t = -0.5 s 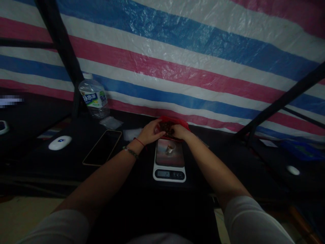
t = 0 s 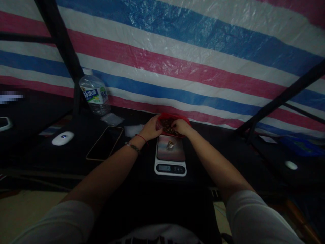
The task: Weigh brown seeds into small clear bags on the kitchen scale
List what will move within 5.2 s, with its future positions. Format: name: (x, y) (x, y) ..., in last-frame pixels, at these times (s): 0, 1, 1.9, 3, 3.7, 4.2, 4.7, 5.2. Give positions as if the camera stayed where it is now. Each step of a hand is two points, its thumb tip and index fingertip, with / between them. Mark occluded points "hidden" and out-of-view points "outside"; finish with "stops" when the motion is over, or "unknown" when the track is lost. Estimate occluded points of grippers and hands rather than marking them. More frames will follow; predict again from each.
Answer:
right hand: (174, 128)/(171, 128) (172, 142)/(169, 144) (177, 138)/(174, 138) (173, 127)/(169, 124) (169, 129)/(167, 126) (173, 128)/(171, 127) (174, 132)/(171, 131) (177, 129)/(173, 127)

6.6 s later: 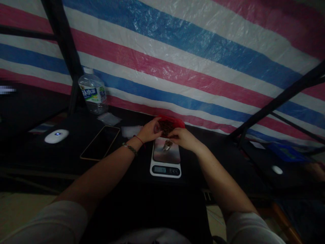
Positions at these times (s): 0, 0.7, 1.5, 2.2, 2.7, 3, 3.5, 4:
small clear measuring cup: (168, 145) (168, 145) (169, 139) (171, 133) (172, 132) (174, 130) (170, 131) hidden
small clear zip bag of brown seeds: hidden (158, 130) (157, 130) (164, 133) (163, 133) (160, 129) (164, 134) (158, 126)
left hand: (161, 132)/(163, 118) (163, 134)/(164, 119) (162, 134)/(158, 129) (169, 141)/(168, 129) (170, 139)/(168, 126) (167, 135)/(164, 122) (170, 140)/(171, 126) (165, 130)/(161, 118)
right hand: (171, 140)/(167, 139) (178, 129)/(173, 124) (168, 144)/(167, 136) (169, 139)/(170, 131) (172, 137)/(173, 124) (174, 136)/(175, 124) (172, 136)/(171, 125) unknown

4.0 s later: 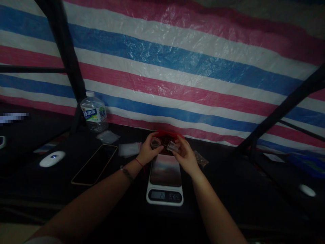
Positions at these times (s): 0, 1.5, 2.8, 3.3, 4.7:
small clear zip bag of brown seeds: (155, 143) (167, 176) (172, 206) (173, 201) (167, 210)
left hand: (163, 147)/(159, 134) (168, 183)/(173, 161) (169, 201)/(166, 196) (166, 199)/(164, 194) (168, 205)/(169, 202)

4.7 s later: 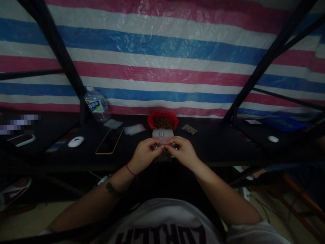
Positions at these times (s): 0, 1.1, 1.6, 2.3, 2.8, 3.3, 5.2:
small clear zip bag of brown seeds: (164, 153) (185, 136) (186, 137) (187, 138) (185, 138) (191, 130) (191, 130)
left hand: (163, 146)/(164, 146) (122, 139)/(111, 133) unknown
right hand: (166, 146)/(166, 147) (190, 130)/(189, 129) (193, 131)/(191, 130) (192, 133)/(190, 133) (188, 131)/(185, 131) (164, 122)/(160, 120) (162, 122)/(161, 120)

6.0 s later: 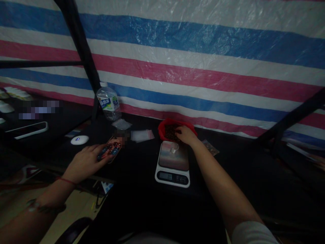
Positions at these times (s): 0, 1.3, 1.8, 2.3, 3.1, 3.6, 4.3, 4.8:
small clear measuring cup: (173, 150) (173, 150) (173, 150) (173, 150) (175, 154) (171, 142) (168, 139) (168, 139)
right hand: (176, 133)/(175, 131) (175, 133)/(174, 131) (175, 132)/(174, 130) (173, 133)/(174, 130) (172, 133)/(168, 129) (173, 131)/(170, 129) (170, 136)/(166, 134) (172, 137)/(167, 135)

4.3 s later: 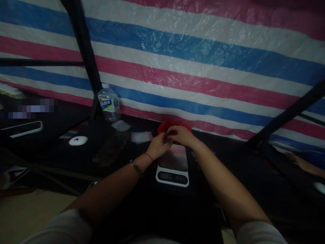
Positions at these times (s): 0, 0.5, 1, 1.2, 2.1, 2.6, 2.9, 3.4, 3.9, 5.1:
small clear measuring cup: (168, 140) (168, 141) (167, 144) (168, 145) (173, 157) stops
left hand: (172, 143)/(170, 139) (172, 145)/(171, 139) (171, 148)/(172, 141) (172, 149)/(172, 142) (165, 151)/(167, 151) (155, 144)/(156, 142) (120, 148)/(114, 142) (117, 152)/(115, 145) (117, 152)/(112, 142) (106, 155)/(105, 144)
right hand: (170, 137)/(166, 135) (172, 138)/(168, 137) (174, 142)/(167, 140) (177, 139)/(170, 139) (175, 144)/(172, 143) (177, 144)/(176, 142) (176, 150)/(174, 150) (178, 135)/(175, 134) (178, 135)/(176, 134) (181, 135)/(178, 135)

